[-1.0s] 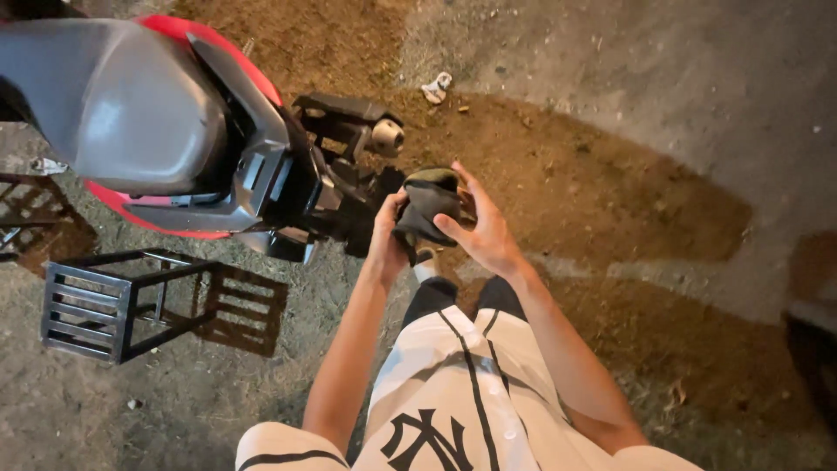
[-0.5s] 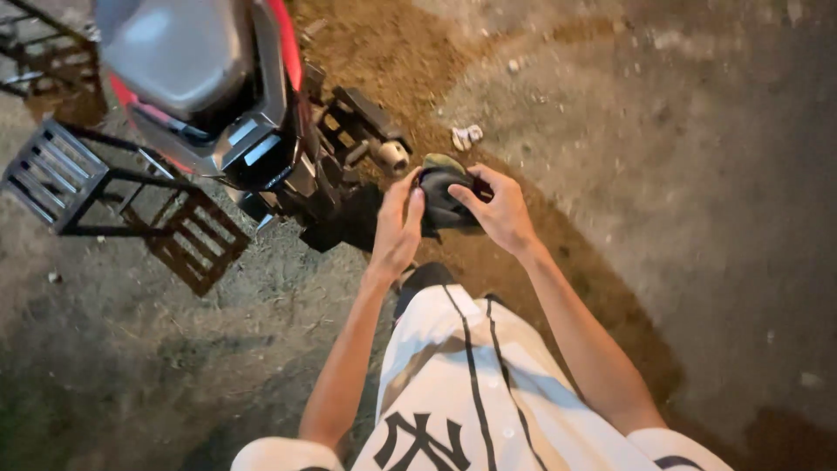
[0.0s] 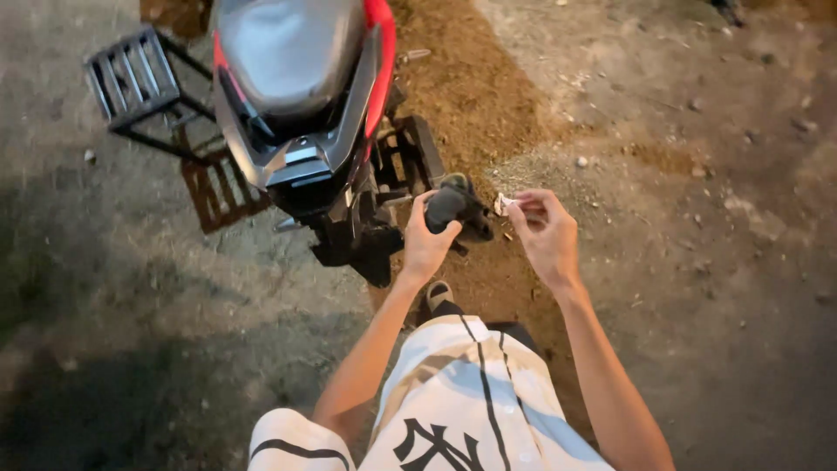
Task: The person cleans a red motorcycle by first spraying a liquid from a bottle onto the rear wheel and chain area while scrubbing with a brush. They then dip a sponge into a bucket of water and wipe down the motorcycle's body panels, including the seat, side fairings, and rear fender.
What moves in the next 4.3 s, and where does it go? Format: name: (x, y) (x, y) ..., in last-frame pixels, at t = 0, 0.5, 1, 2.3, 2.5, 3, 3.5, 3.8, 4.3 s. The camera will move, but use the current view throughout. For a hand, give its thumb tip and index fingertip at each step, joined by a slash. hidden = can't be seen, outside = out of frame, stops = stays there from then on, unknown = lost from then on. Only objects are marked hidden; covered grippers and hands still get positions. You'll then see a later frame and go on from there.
dark gray and olive cloth: (454, 207) (512, 149) (495, 123) (425, 135) (422, 129) (437, 170) (434, 140) (429, 134) (434, 168)
left hand: (459, 222)/(442, 195) (521, 158)/(499, 155) (490, 131)/(467, 134) (427, 140)/(413, 128) (424, 135)/(412, 122) (439, 172)/(429, 158) (433, 141)/(421, 127) (429, 136)/(419, 119) (434, 171)/(428, 159)
right hand: (505, 210)/(510, 194) (537, 159)/(527, 131) (510, 118)/(502, 94) (429, 147)/(428, 137) (426, 143)/(424, 133) (442, 190)/(443, 178) (433, 160)/(432, 148) (426, 153)/(425, 142) (435, 188)/(439, 178)

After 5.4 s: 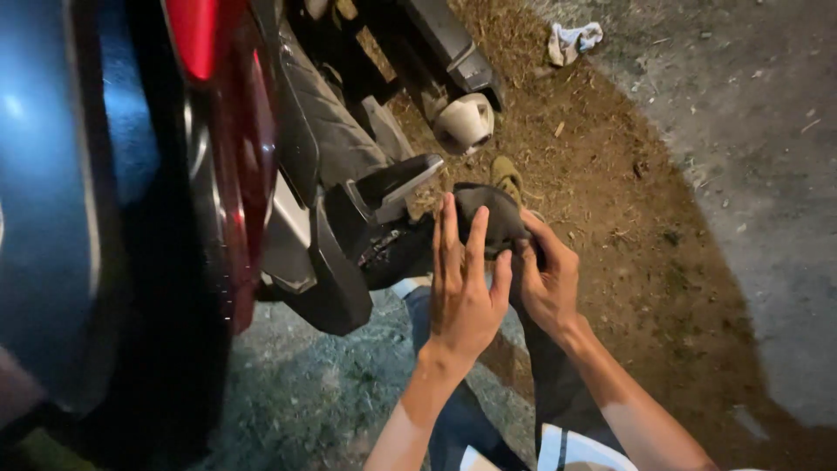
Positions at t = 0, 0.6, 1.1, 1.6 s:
dark gray and olive cloth: (488, 212) (458, 110) (448, 110) (486, 117)
left hand: (508, 250)/(480, 205) (475, 156)/(441, 128) (457, 152)/(435, 131) (487, 155)/(488, 125)
right hand: (526, 243)/(520, 213) (471, 151)/(478, 122) (436, 162)/(437, 133) (489, 155)/(506, 125)

